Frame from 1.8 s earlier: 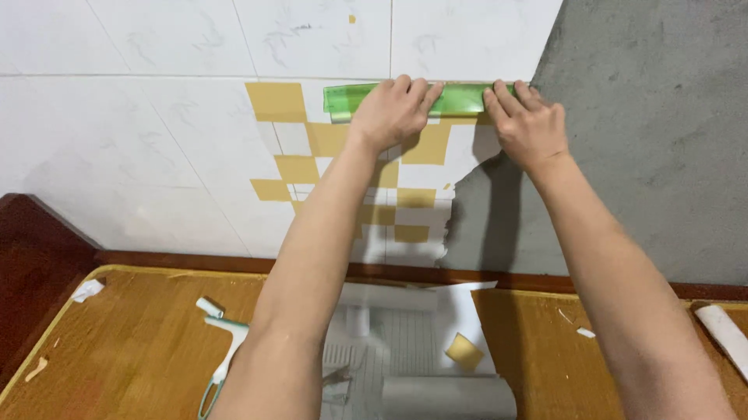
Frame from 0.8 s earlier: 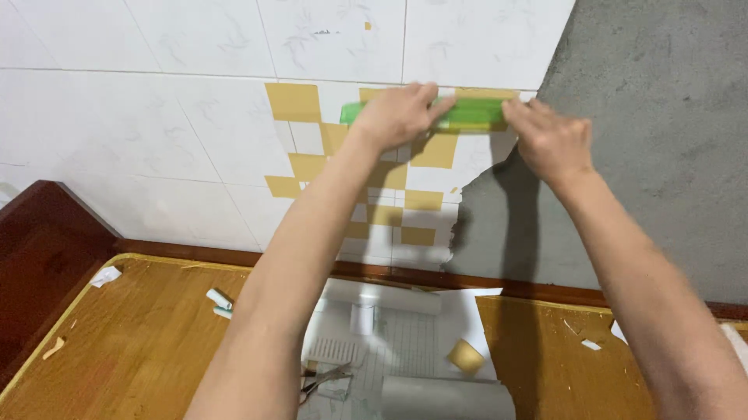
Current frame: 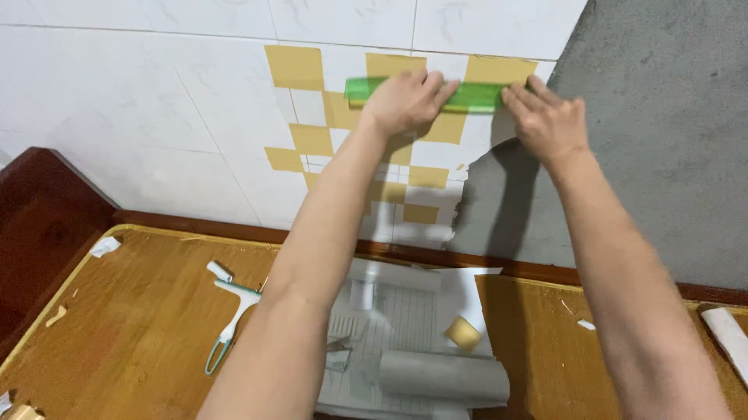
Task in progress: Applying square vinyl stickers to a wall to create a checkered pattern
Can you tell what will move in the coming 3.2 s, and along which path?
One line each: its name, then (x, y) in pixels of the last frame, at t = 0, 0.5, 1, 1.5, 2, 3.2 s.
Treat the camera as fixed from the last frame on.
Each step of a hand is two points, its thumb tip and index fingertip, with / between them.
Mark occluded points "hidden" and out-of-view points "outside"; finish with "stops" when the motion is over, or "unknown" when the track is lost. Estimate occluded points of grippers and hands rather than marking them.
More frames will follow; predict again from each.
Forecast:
green transparent plastic ruler: (450, 94) (448, 114) (444, 102) (443, 111) (448, 97) (423, 341)
left hand: (426, 107)/(453, 82) (432, 114)/(451, 92) (431, 105)/(448, 82) (428, 116)/(447, 91) (436, 102)/(455, 77) outside
right hand: (518, 98)/(508, 96) (517, 115)/(503, 110) (513, 104)/(504, 101) (513, 114)/(501, 112) (515, 107)/(508, 101) (402, 401)/(400, 383)

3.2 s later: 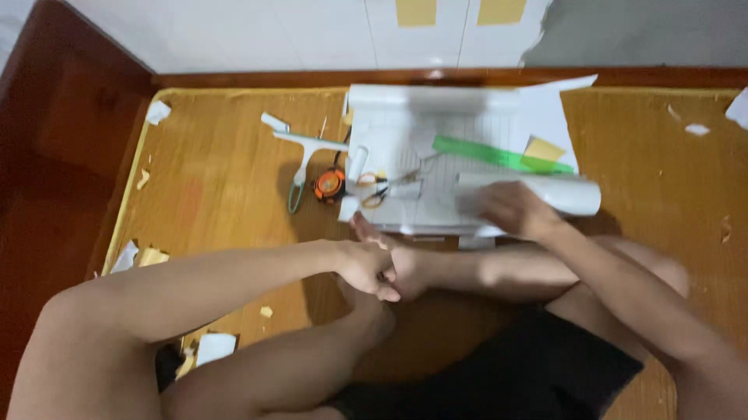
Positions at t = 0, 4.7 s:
left hand: (395, 300)/(382, 296) (394, 295)/(513, 260)
right hand: (479, 215)/(476, 199) outside

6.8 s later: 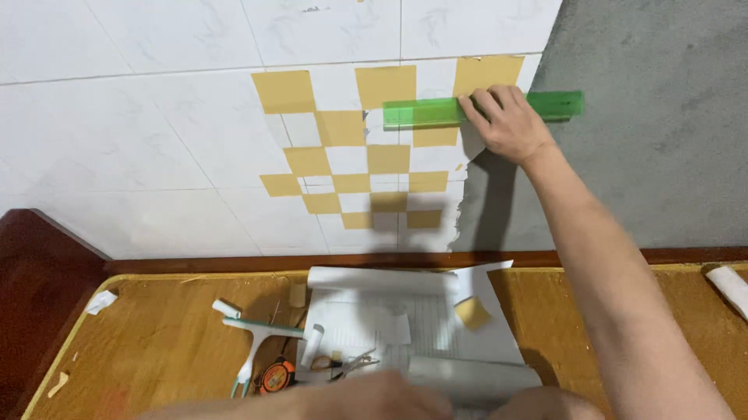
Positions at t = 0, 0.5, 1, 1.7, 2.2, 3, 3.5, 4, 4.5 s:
green transparent plastic ruler: (482, 110) (487, 112) (507, 95) (455, 114) (410, 89) (419, 83) (417, 87) (412, 78) (417, 78)
right hand: (481, 113)/(463, 94) (476, 110)/(465, 99) (508, 91)/(507, 93) (473, 107)/(468, 111) (492, 82)/(487, 84) (512, 89)/(513, 82) (501, 90)/(505, 94) (495, 81)/(498, 85) (503, 86)/(503, 76)

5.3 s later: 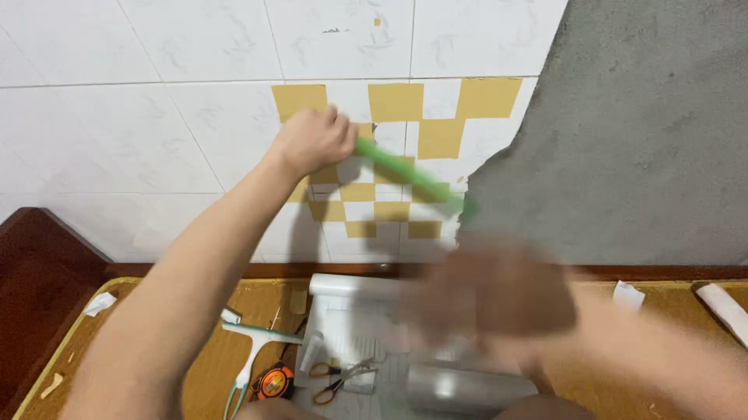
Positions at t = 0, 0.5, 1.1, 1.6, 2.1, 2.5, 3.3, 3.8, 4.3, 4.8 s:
green transparent plastic ruler: (400, 170) (323, 177) (312, 154) (394, 128) (416, 86) (390, 204) (404, 277) (422, 112) (411, 132) (396, 318)
left hand: (340, 133)/(332, 131) (250, 131)/(251, 137) (244, 109)/(234, 113) (328, 127)/(342, 124) (356, 90)/(362, 88) (304, 210)/(304, 211) (308, 273)/(361, 262) (359, 128)/(393, 119) (361, 140)/(379, 137) (309, 299)/(346, 292)

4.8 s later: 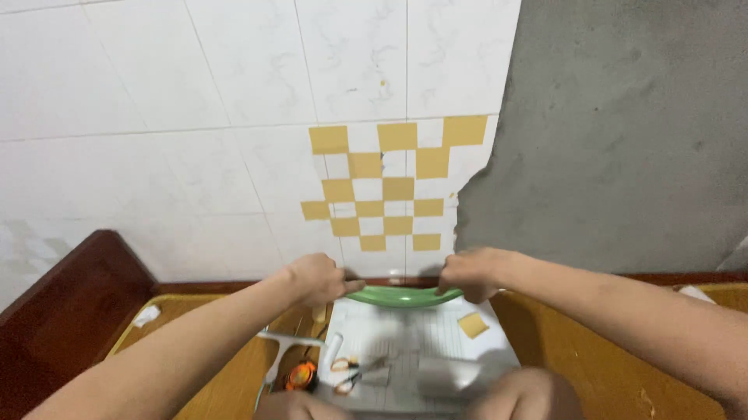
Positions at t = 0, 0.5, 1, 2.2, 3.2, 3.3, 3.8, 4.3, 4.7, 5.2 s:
green transparent plastic ruler: (401, 297) (449, 350) (437, 345) (408, 333) (401, 365) (399, 371) (399, 386) (441, 263) (423, 277) (474, 266)
short thick white vinyl roll: (465, 376) (465, 376) (465, 376) (465, 376) (465, 376) (465, 376) (445, 399) (412, 310) (391, 314) (406, 325)
left hand: (333, 282)/(361, 280) outside outside (352, 379)/(349, 363) (342, 370)/(341, 351) (343, 371)/(342, 353) (344, 368)/(345, 356) (400, 361)/(386, 324) (392, 357)/(376, 335) (396, 368)/(384, 339)
right hand: (473, 284)/(452, 295) (485, 321)/(489, 321) (465, 345)/(485, 333) (424, 358)/(440, 360) (424, 377)/(429, 373) (421, 384)/(432, 385) (445, 407)/(436, 388) (416, 315)/(416, 298) (424, 306)/(422, 309) (462, 276)/(463, 286)

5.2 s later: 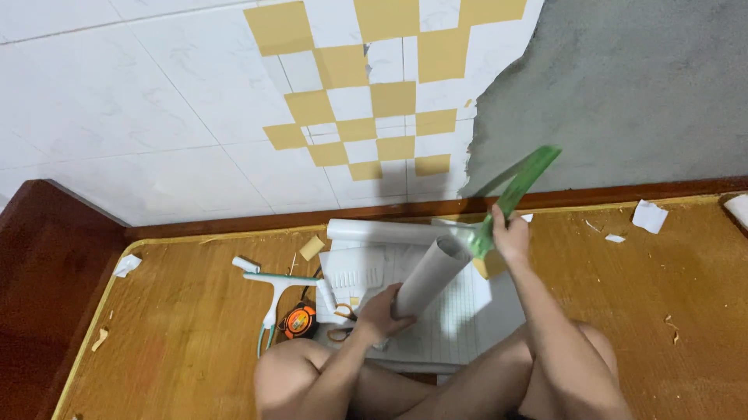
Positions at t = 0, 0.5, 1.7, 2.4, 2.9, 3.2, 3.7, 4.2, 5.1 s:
green transparent plastic ruler: (511, 196) (477, 208) (426, 265) stops
short thick white vinyl roll: (428, 280) (441, 280) (443, 286) (445, 321) (443, 308) (449, 310) (442, 305) (415, 267) (465, 227)
left hand: (417, 320)/(402, 286) (413, 323)/(405, 287) (417, 333)/(413, 300) (403, 330)/(414, 311) (406, 322)/(416, 309) (407, 319)/(417, 304) (403, 321)/(410, 304) (408, 310)/(395, 283) (391, 284)/(392, 280)
right hand: (494, 208)/(494, 218) (471, 239)/(468, 234) (526, 12)/outside (504, 7)/outside outside outside outside (463, 203)/(459, 178) (484, 220)/(470, 214)

